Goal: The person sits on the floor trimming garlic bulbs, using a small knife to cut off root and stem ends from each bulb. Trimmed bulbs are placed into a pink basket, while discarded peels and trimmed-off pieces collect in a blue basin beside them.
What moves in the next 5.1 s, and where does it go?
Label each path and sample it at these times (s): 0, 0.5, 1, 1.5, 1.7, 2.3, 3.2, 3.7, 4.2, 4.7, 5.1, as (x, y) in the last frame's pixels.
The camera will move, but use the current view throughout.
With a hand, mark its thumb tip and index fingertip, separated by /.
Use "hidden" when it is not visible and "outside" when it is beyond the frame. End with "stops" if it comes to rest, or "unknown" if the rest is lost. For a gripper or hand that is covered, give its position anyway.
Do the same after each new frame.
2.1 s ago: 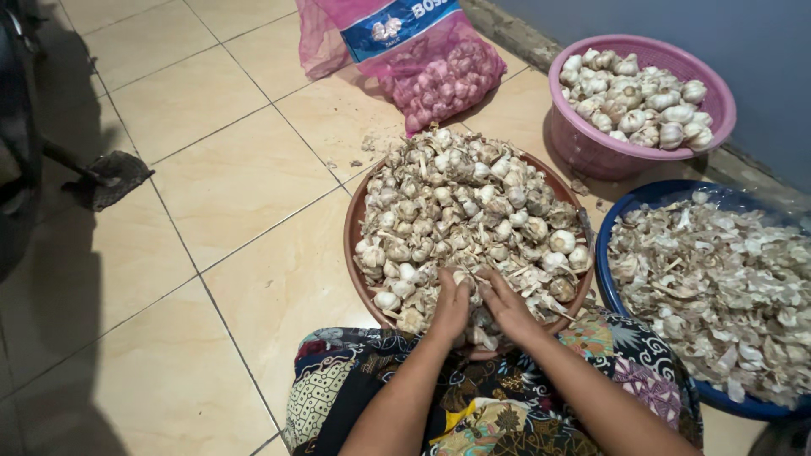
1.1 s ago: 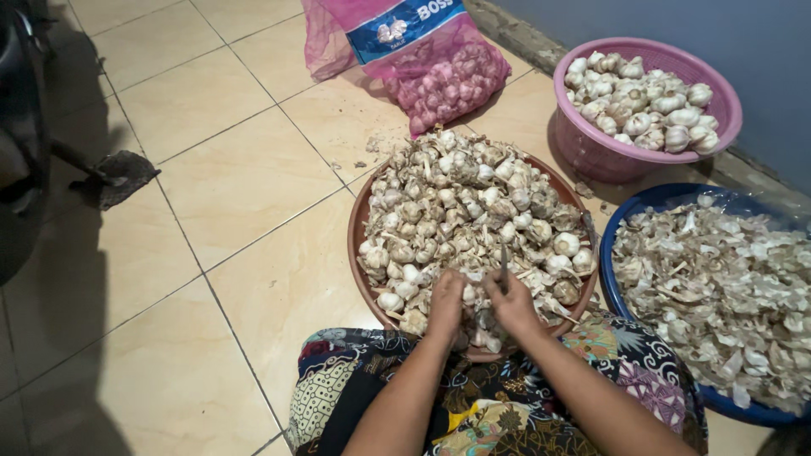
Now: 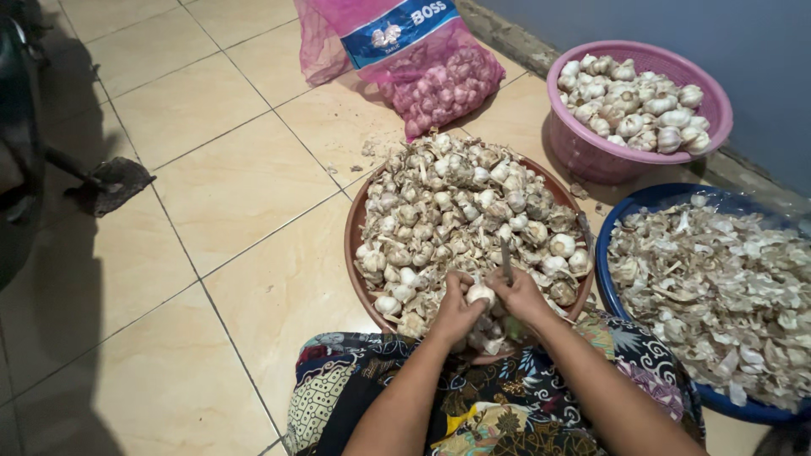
small knife with green handle: (507, 272) (506, 272) (500, 270) (524, 280) (575, 261) (585, 236) (535, 252) (506, 262) (494, 267) (482, 273) (518, 276)
garlic bulb: (480, 296) (487, 301) (488, 302) (498, 285) (552, 230) hidden hidden hidden hidden hidden hidden
large garlic bulb: (563, 246) (563, 246) (563, 246) (563, 246) (563, 246) (563, 246) (471, 286) (475, 287) (474, 294) (477, 288) (468, 273)
left hand: (485, 298)/(469, 278) (493, 308)/(480, 288) (490, 311)/(478, 277) (475, 286)/(475, 278) (475, 283)/(476, 276) (484, 292)/(482, 285) (457, 270)/(466, 267) (462, 274)/(469, 272) (460, 276)/(469, 278) (484, 294)/(473, 278) (464, 282)/(467, 253)
right hand: (477, 272)/(482, 273) (476, 274)/(481, 278) (478, 274)/(484, 276) (500, 278)/(501, 284) (559, 231)/(546, 238) (563, 266)/(575, 236) (472, 308)/(474, 268) (491, 270)/(489, 265) (485, 287)/(475, 264) (483, 261)/(478, 261) (494, 260)/(497, 244)

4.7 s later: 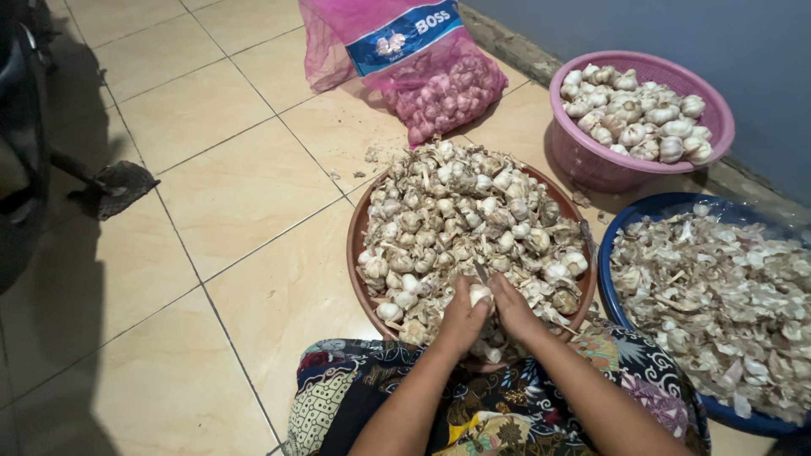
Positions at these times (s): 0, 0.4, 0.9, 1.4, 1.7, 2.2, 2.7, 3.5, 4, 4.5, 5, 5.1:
small knife with green handle: (485, 281) (522, 285) (500, 289) (497, 288) (496, 287) (480, 279) hidden hidden (491, 276) (496, 280) hidden hidden
large garlic bulb: (480, 296) (471, 280) (475, 300) (469, 311) (462, 289) (461, 297) (455, 273) (469, 301) (473, 297) (460, 288) stops
left hand: (487, 303)/(476, 286) (467, 289)/(471, 261) (460, 283)/(466, 285) (456, 279)/(459, 278) (466, 276)/(455, 271) (443, 276)/(453, 273) (426, 262)/(437, 260) (464, 275)/(467, 274) (500, 319)/(466, 281) (443, 275)/(460, 273) (450, 276)/(462, 281) (446, 274)/(461, 275)
right hand: (486, 269)/(481, 269) (498, 268)/(501, 252) (482, 281)/(487, 269) (469, 284)/(474, 286) (476, 290)/(479, 275) (463, 274)/(461, 272) (458, 285)/(470, 259) (467, 289)/(469, 278) (469, 275)/(460, 273) (467, 294)/(478, 264) (482, 287)/(478, 273) (484, 284)/(486, 266)

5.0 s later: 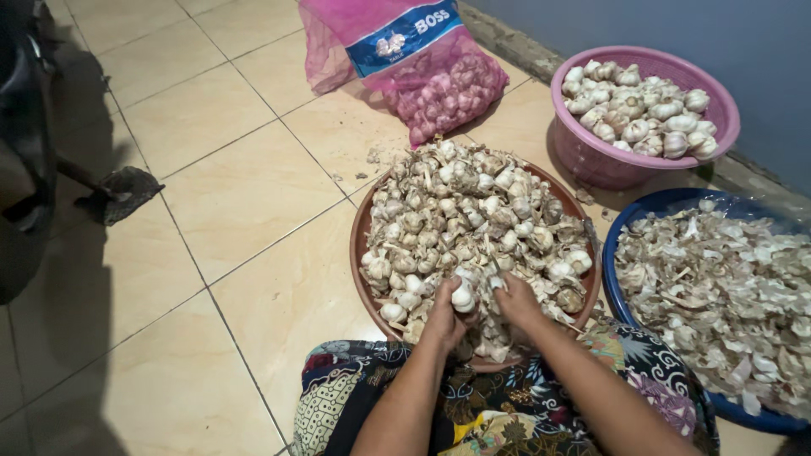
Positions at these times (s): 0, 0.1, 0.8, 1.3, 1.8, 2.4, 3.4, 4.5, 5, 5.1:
small knife with green handle: hidden hidden hidden hidden hidden hidden (605, 215) (496, 267) (436, 243) (434, 242)
large garlic bulb: (464, 295) (461, 290) (460, 290) (474, 290) (471, 300) (478, 284) (596, 178) hidden hidden hidden
left hand: (454, 276)/(466, 280) (450, 273)/(465, 274) (447, 273)/(455, 272) (473, 282)/(471, 280) (459, 281)/(467, 286) (480, 289)/(470, 273) (473, 284)/(472, 276) (493, 307)/(487, 284) (445, 274)/(447, 272) (444, 273)/(445, 271)
right hand: (486, 286)/(482, 272) (488, 283)/(490, 265) (481, 290)/(473, 268) (475, 299)/(483, 286) (480, 287)/(480, 281) (503, 273)/(502, 254) (617, 171)/(598, 179) (491, 251)/(477, 239) (466, 311)/(453, 288) (467, 303)/(462, 284)

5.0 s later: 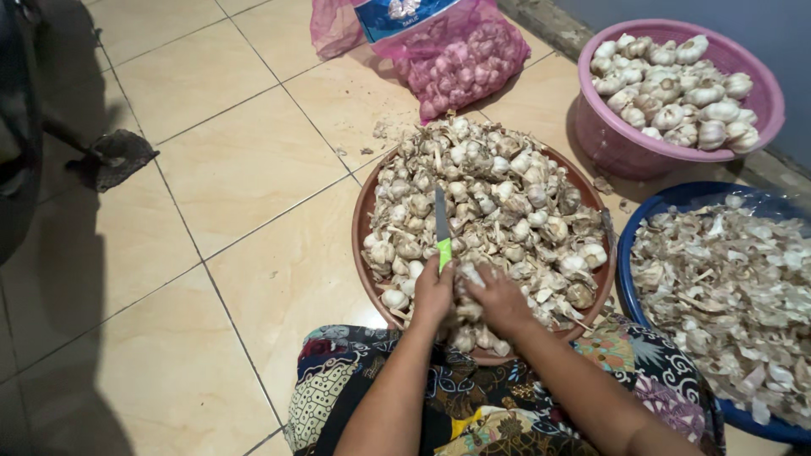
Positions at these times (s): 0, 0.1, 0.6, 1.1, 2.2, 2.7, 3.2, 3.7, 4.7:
small knife with green handle: (442, 231) (441, 229) (462, 242) (472, 246) (467, 249) (522, 281) (468, 300) (501, 284) (491, 300)
handful of garlic peels: (471, 279) (476, 277) (530, 251) (748, 234) hidden hidden hidden hidden hidden
garlic bulb: hidden hidden hidden hidden hidden hidden hidden (441, 256) (463, 287)
left hand: (450, 264)/(452, 261) (449, 262)/(450, 260) (469, 278)/(462, 266) (475, 279)/(464, 264) (468, 276)/(455, 262) (514, 316)/(512, 302) (426, 284)/(427, 264) (446, 264)/(438, 242) (457, 288)/(450, 277)
right hand: (470, 304)/(459, 279) (472, 295)/(468, 276) (520, 243)/(528, 245) (705, 230)/(775, 225) (544, 292)/(545, 285) (505, 289)/(491, 282) (446, 321)/(459, 291) (476, 293)/(473, 278) (473, 304)/(483, 283)

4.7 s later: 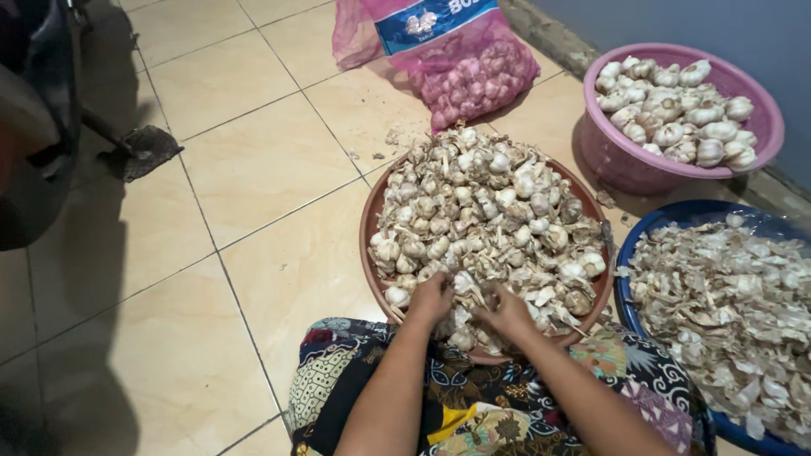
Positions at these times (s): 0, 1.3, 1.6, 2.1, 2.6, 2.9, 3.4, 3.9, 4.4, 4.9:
small knife with green handle: (488, 298) hidden (510, 297) (496, 291) (505, 275) (518, 285) (514, 287) (522, 283) (522, 275) (512, 280)
garlic bulb: (463, 286) (474, 296) (473, 285) (463, 299) (477, 305) (483, 300) (487, 298) (489, 292) (478, 292) (475, 279)
left hand: (456, 286)/(451, 276) (475, 286)/(469, 281) (475, 290)/(476, 276) (460, 276)/(463, 282) (480, 295)/(467, 281) (497, 311)/(472, 279) (492, 311)/(483, 288) (490, 300)/(484, 277) (488, 296)/(481, 275) (473, 286)/(470, 263)
right hand: (471, 301)/(481, 281) (483, 283)/(480, 277) (508, 269)/(495, 277) (467, 300)/(469, 288) (484, 284)/(486, 286) (490, 285)/(492, 290) (493, 284)/(494, 289) (500, 277)/(500, 282) (503, 277)/(507, 270) (497, 290)/(491, 268)

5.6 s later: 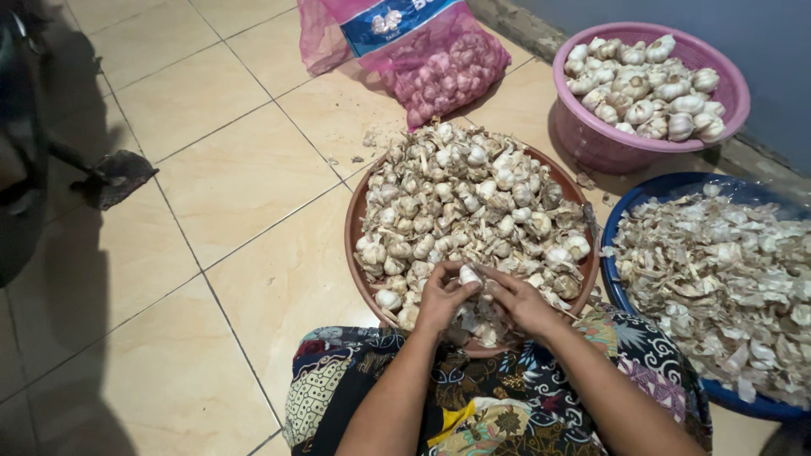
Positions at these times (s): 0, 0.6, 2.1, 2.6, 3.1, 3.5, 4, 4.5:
small knife with green handle: (488, 279) (545, 296) (502, 278) (494, 293) (496, 283) (498, 275) (500, 265) (494, 275)
garlic bulb: (469, 276) (521, 261) hidden hidden hidden hidden hidden hidden
left hand: (476, 287)/(465, 266) (477, 311)/(474, 304) (462, 275)/(463, 276) (454, 268)/(480, 281) (456, 270)/(460, 270) (461, 274)/(476, 290) (458, 273)/(461, 271) (456, 279)/(463, 286)
right hand: (493, 281)/(484, 257) (526, 254)/(523, 258) (486, 284)/(484, 269) (480, 298)/(480, 284) (503, 277)/(489, 261) (485, 286)/(482, 274) (483, 279)/(485, 260) (475, 285)/(476, 284)

